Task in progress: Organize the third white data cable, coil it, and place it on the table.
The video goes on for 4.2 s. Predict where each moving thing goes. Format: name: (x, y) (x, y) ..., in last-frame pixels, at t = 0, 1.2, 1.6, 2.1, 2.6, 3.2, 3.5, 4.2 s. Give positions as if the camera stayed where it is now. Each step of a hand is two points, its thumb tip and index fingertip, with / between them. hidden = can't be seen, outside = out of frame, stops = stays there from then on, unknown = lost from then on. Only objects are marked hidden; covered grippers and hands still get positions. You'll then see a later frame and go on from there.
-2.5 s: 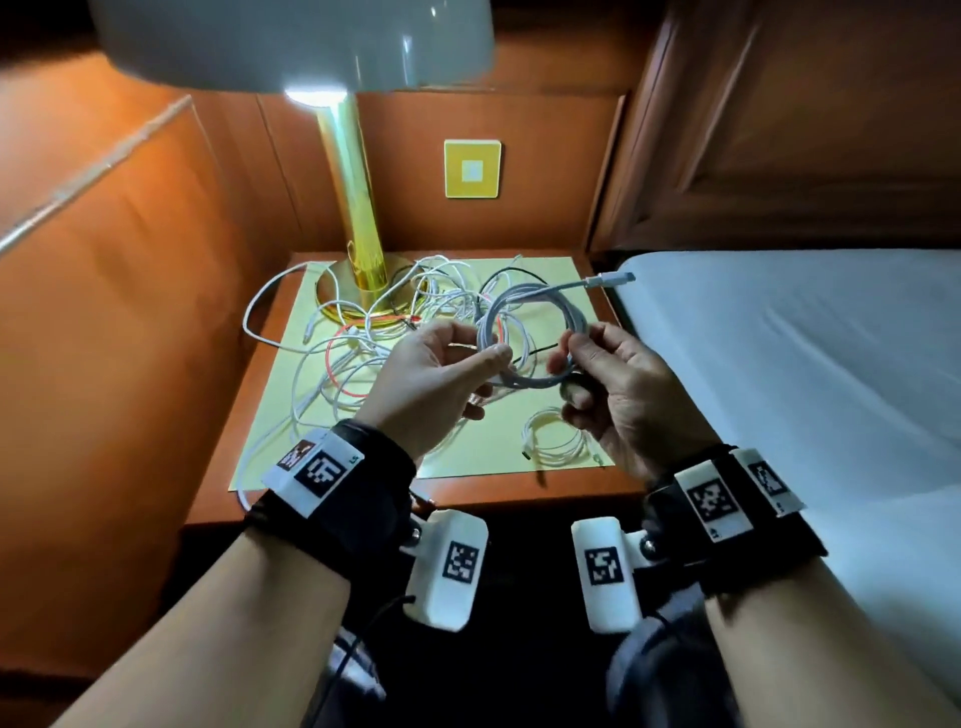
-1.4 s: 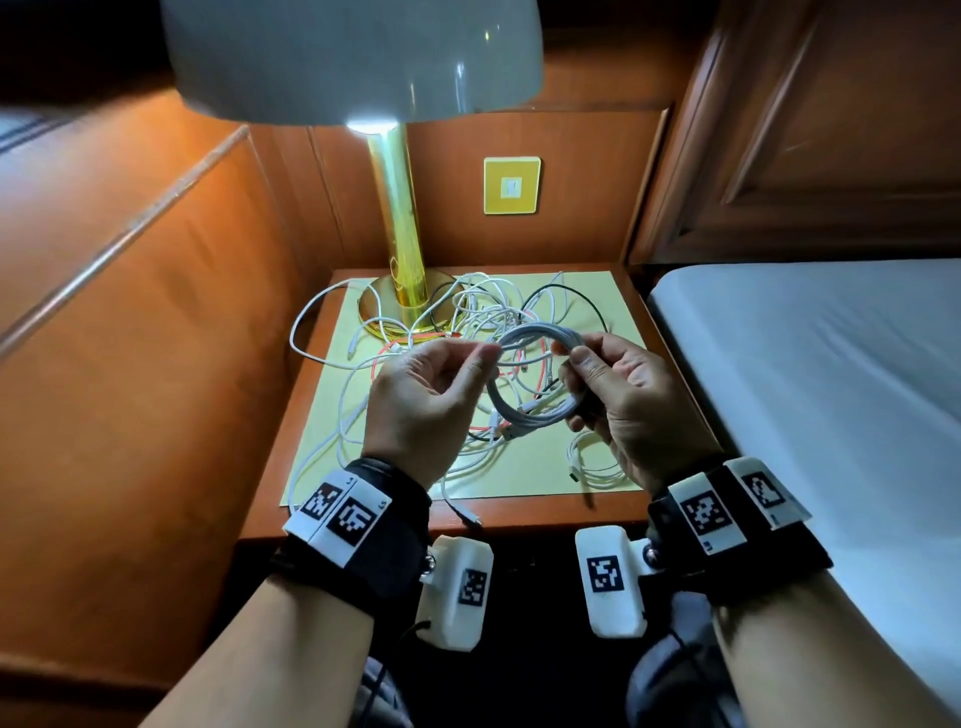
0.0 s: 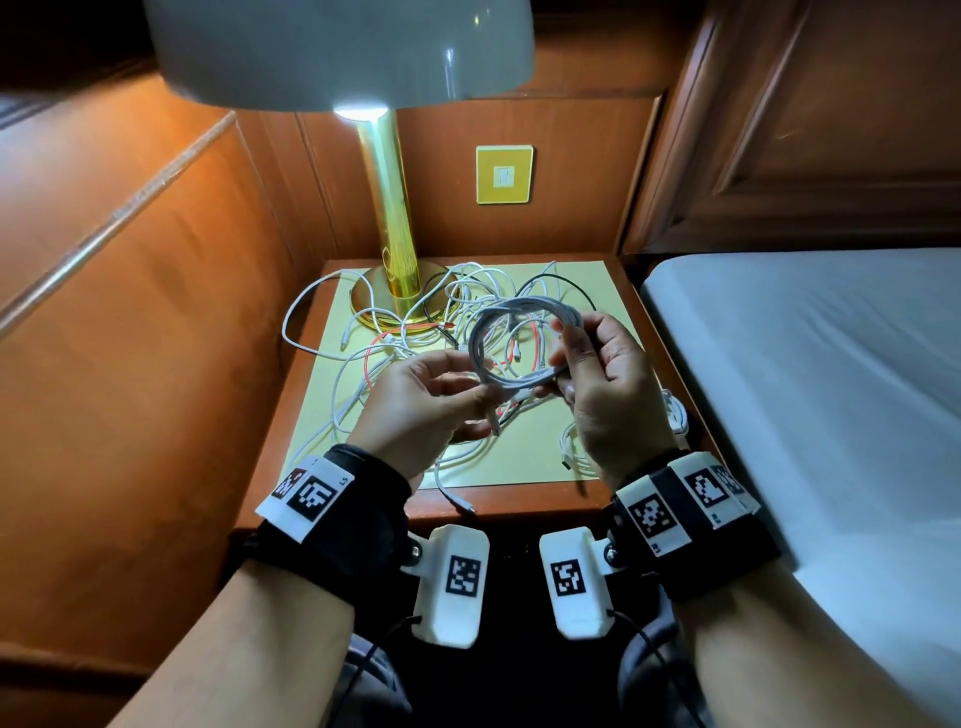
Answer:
white data cable: (524, 342) (514, 344) (506, 348) (534, 337) (524, 348) (519, 359) (528, 349) (536, 358)
left hand: (500, 389)/(490, 369) (502, 366)/(489, 358) (489, 366)/(495, 354) (512, 365)/(531, 351) (505, 369)/(508, 360) (494, 372)/(490, 384) (483, 360)/(491, 373) (504, 361)/(501, 376)
right hand: (563, 325)/(549, 330) (551, 333)/(533, 340) (544, 340)/(524, 345) (570, 326)/(550, 334) (565, 332)/(547, 344) (558, 348)/(539, 359) (566, 342)/(546, 351) (564, 355)/(568, 353)

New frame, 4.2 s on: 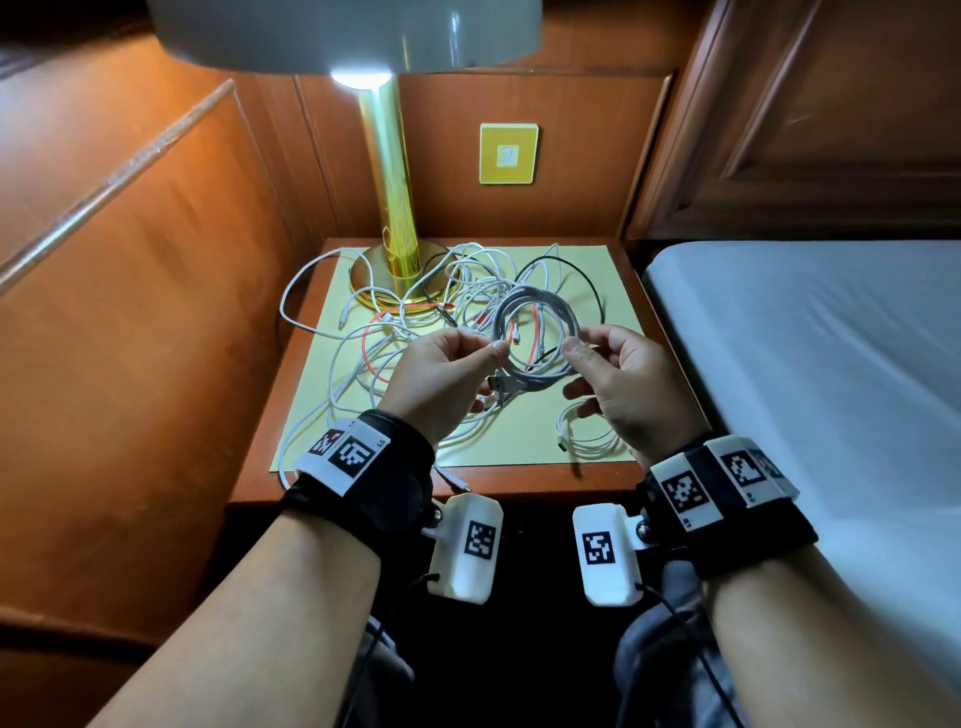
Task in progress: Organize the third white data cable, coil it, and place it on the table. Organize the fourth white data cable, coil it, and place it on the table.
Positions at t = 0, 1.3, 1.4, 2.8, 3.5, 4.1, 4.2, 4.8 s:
white data cable: (535, 338) (662, 329) (654, 331) (644, 338) stops
white data cable: hidden hidden hidden (415, 377) (331, 405) (311, 388) (303, 380) (272, 339)
left hand: (502, 341)/(499, 355) (573, 370)/(557, 394) (583, 384)/(561, 402) (424, 380)/(405, 390) (330, 448)/(309, 441) (241, 441)/(238, 444) (235, 408)/(239, 415) (200, 337)/(195, 339)
right hand: (563, 335)/(566, 334) (678, 334)/(685, 340) (669, 336)/(675, 344) (534, 360)/(552, 344) (419, 357)/(439, 354) (454, 369)/(462, 379) (446, 371)/(456, 381) (409, 355)/(416, 349)

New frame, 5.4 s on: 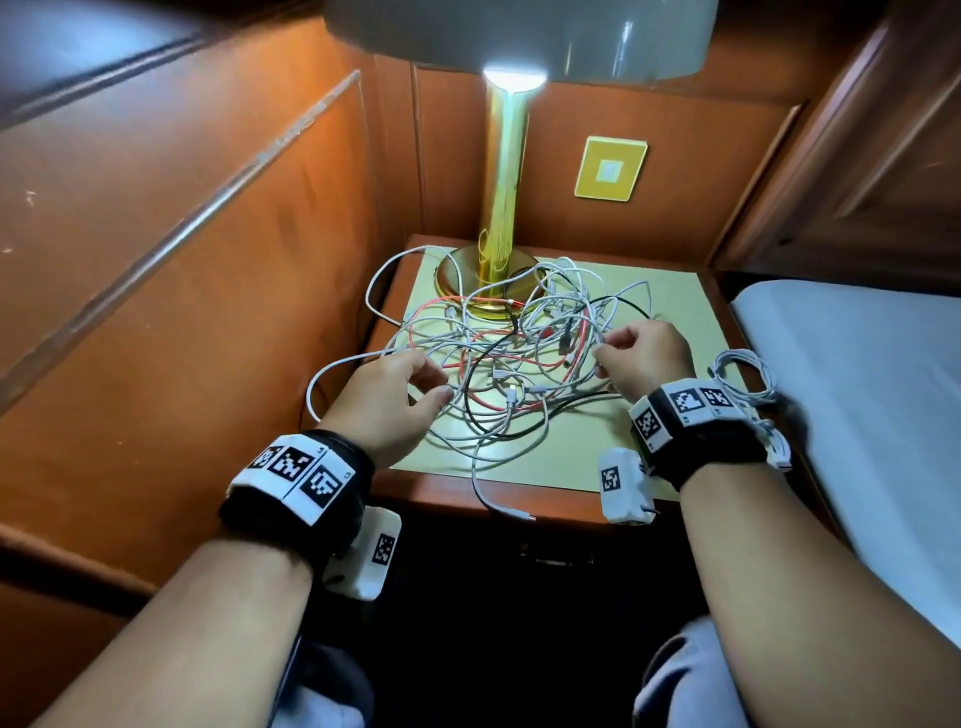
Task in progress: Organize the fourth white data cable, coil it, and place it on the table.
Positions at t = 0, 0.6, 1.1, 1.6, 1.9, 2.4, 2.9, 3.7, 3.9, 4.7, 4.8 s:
white data cable: (488, 395) (468, 350) (468, 385) (473, 393) (466, 383) (597, 539) outside (603, 551) (644, 651) (637, 501) (627, 493)
left hand: (451, 384)/(446, 384) (422, 313)/(445, 332) (446, 356)/(457, 351) (474, 383)/(464, 328) (431, 363)/(433, 365) (446, 559)/(499, 476) (642, 712)/(620, 693) (497, 498)/(480, 427) (623, 576)/(627, 583) (553, 524)/(549, 532) (549, 531)/(551, 539)
right hand: (599, 348)/(600, 352) (510, 337)/(514, 321) (517, 372)/(522, 329) (495, 321)/(467, 305) (542, 325)/(536, 323) (701, 508)/(684, 541) (650, 679)/(635, 668) (695, 541)/(682, 582) (694, 595)/(673, 631) (851, 503)/(845, 494) (803, 502)/(778, 482)

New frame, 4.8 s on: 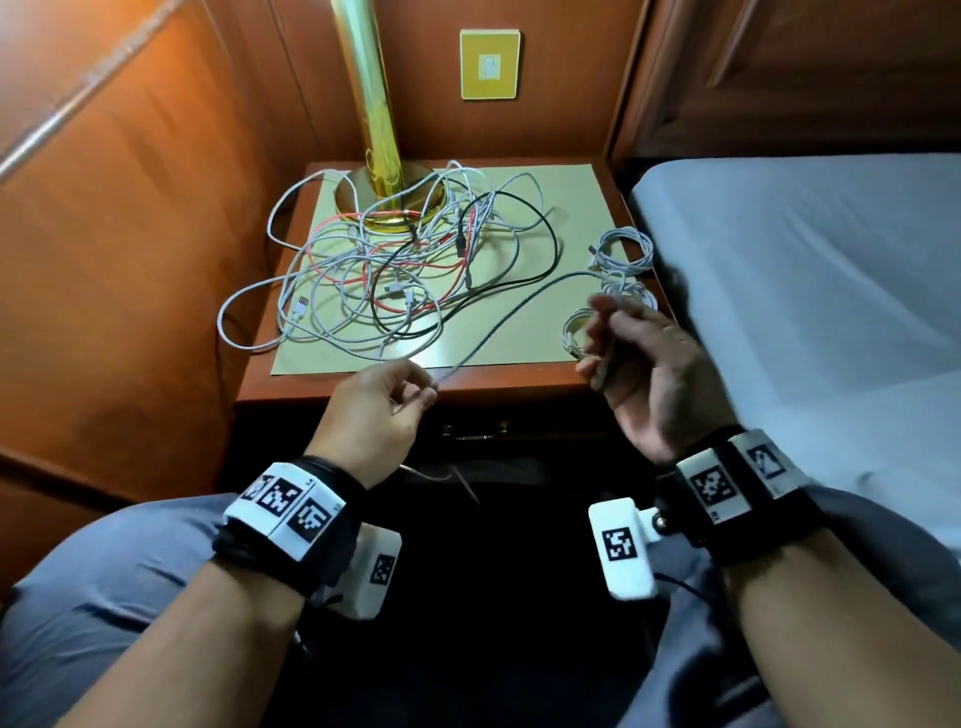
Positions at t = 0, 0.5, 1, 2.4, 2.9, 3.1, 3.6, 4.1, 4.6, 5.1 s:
white data cable: (483, 342) (481, 412) (483, 416) (492, 406) (495, 418) (500, 421) (544, 315) (503, 396) (505, 416) (497, 416)
left hand: (434, 391)/(433, 395) (472, 404)/(471, 382) (463, 380)/(458, 411) (469, 394)/(459, 409) (463, 386)/(458, 401) (473, 389)/(464, 402) (424, 391)/(432, 384) (463, 392)/(474, 397) (474, 392)/(485, 426) (482, 396)/(463, 427)
right hand: (613, 319)/(591, 306) (518, 412)/(506, 431) (505, 389)/(495, 403) (522, 378)/(506, 398) (514, 388)/(508, 413) (520, 377)/(534, 406) (582, 333)/(575, 336) (513, 401)/(505, 405) (514, 389)/(511, 409) (509, 382)/(511, 409)

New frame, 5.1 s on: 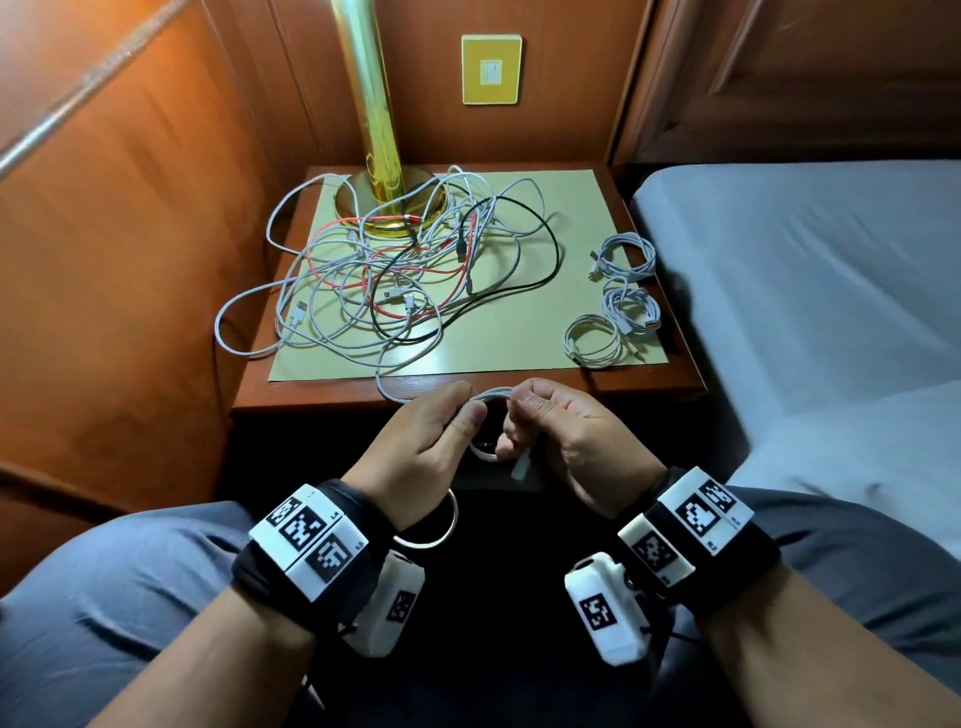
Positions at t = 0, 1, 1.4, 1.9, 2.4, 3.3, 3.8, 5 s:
white data cable: (499, 425) (487, 436) (610, 318) (540, 387) (504, 404) (513, 441) (515, 428) (502, 408)
left hand: (484, 404)/(464, 436) (471, 397)/(469, 432) (402, 380)/(402, 384) (507, 449)/(508, 469) (481, 413)/(487, 446) (474, 417)/(463, 354) (499, 418)/(472, 403) (438, 377)/(422, 382)
right hand: (512, 390)/(513, 418) (516, 405)/(494, 432) (669, 302)/(657, 314) (556, 380)/(542, 403) (527, 394)/(523, 419) (524, 410)/(533, 445) (537, 385)/(537, 422) (553, 384)/(551, 404)

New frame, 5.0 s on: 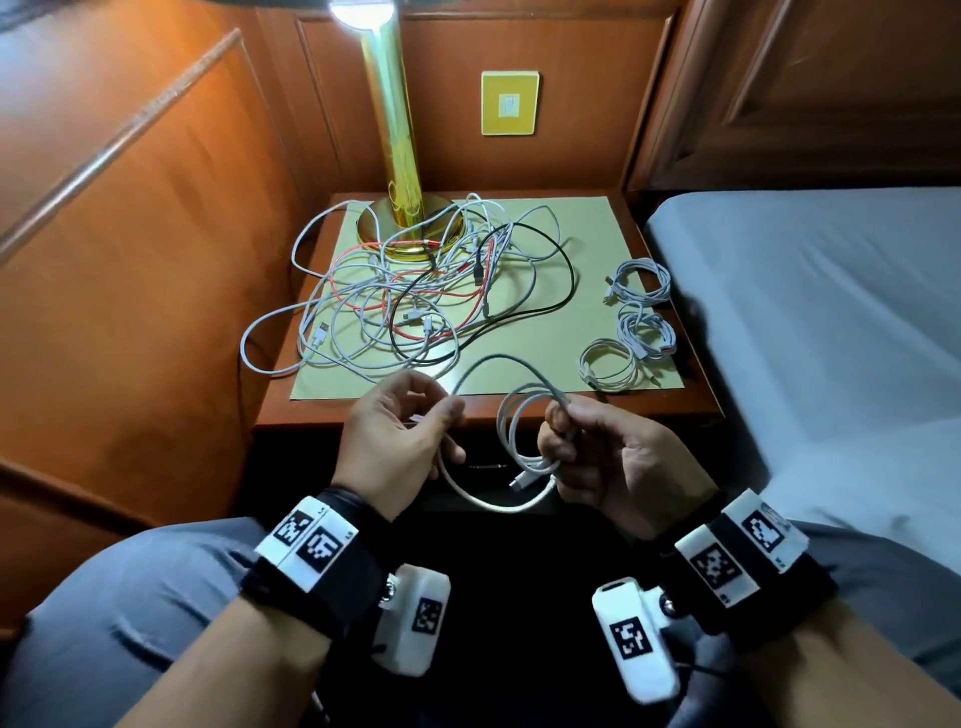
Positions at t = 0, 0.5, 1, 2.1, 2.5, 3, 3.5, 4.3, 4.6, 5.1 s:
white data cable: (518, 431) (537, 416) (551, 397) (533, 414) (523, 406) (520, 409) (528, 436) (526, 452) (523, 462) (529, 453)
left hand: (456, 400)/(441, 404) (488, 466)/(505, 453) (482, 459)/(491, 454) (480, 443)/(489, 441) (489, 448)/(487, 444) (488, 458)/(466, 457) (506, 439)/(478, 372) (507, 428)/(509, 467) (494, 432)/(514, 463) (512, 436)/(525, 458)
right hand: (569, 408)/(567, 428) (571, 404)/(558, 417) (569, 398)/(556, 407) (559, 412)/(548, 422) (528, 436)/(520, 430) (527, 429)/(517, 425) (543, 418)/(534, 426) (534, 432)/(519, 438) (529, 438)/(515, 442) (527, 430)/(543, 420)

